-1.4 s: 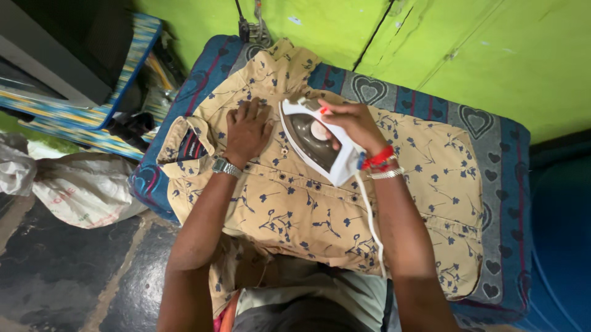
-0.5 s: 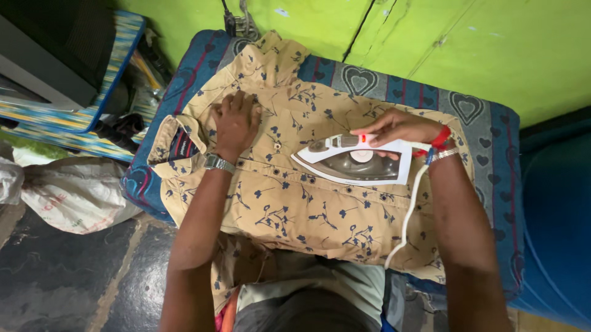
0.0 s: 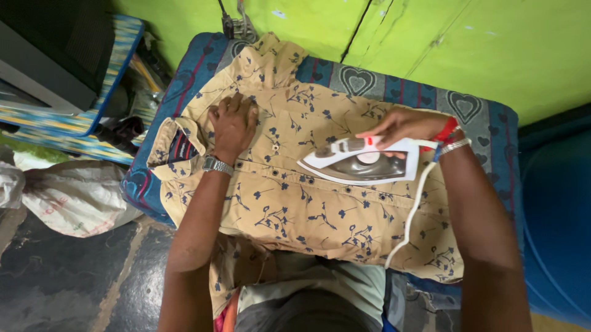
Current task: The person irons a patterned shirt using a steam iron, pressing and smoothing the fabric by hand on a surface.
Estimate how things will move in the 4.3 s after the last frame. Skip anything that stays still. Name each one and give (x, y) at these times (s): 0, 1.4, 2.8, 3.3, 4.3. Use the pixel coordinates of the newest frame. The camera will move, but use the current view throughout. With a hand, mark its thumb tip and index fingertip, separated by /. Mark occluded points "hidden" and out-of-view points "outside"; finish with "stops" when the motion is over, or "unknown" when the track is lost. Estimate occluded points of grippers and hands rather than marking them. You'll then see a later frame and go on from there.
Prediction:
white and grey steam iron: (365, 161) (377, 150) (448, 184) (397, 162) (418, 162)
left hand: (255, 112)/(249, 101) (315, 143)/(309, 119) (352, 131)/(352, 113) (333, 111)/(336, 98) (358, 142)/(356, 122)
right hand: (375, 150)/(357, 140) (386, 136)/(380, 117) (470, 177)/(456, 157) (415, 153)/(400, 133) (436, 150)/(434, 130)

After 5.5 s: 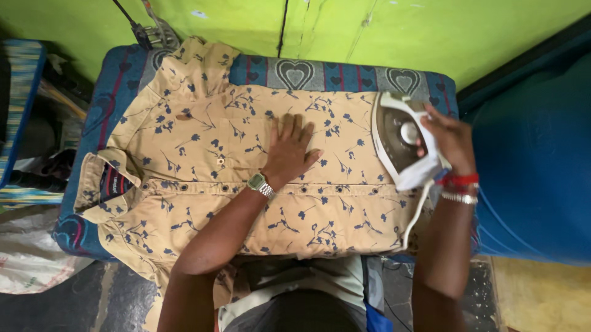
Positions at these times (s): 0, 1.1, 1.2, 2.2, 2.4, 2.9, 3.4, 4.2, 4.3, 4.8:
white and grey steam iron: (406, 140) (421, 156) (422, 158) (430, 143) (430, 153) (429, 164) (422, 160) (303, 136) (284, 127) (328, 132)
left hand: (320, 152)/(310, 123) (316, 147)/(307, 121) (317, 147)/(307, 121) (314, 145)/(307, 121) (317, 144)/(309, 120) (316, 144)/(309, 121) (311, 140)/(310, 121) (228, 109)/(226, 79) (225, 110)/(220, 80) (235, 110)/(233, 93)
right hand: (424, 120)/(425, 109) (443, 137)/(443, 125) (444, 137)/(445, 125) (451, 128)/(442, 114) (451, 136)/(437, 123) (451, 150)/(439, 138) (447, 153)/(431, 130) (307, 120)/(294, 97) (286, 110)/(275, 88) (334, 115)/(329, 94)

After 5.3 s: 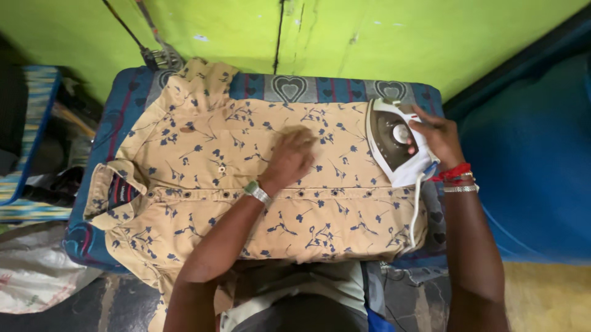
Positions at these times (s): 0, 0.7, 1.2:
white and grey steam iron: (400, 142) (409, 137) (470, 69)
left hand: (311, 157)/(314, 140) (329, 173)/(328, 149) (328, 172)/(329, 149)
right hand: (411, 125)/(412, 110) (414, 127)/(429, 125) (474, 87)/(482, 89)

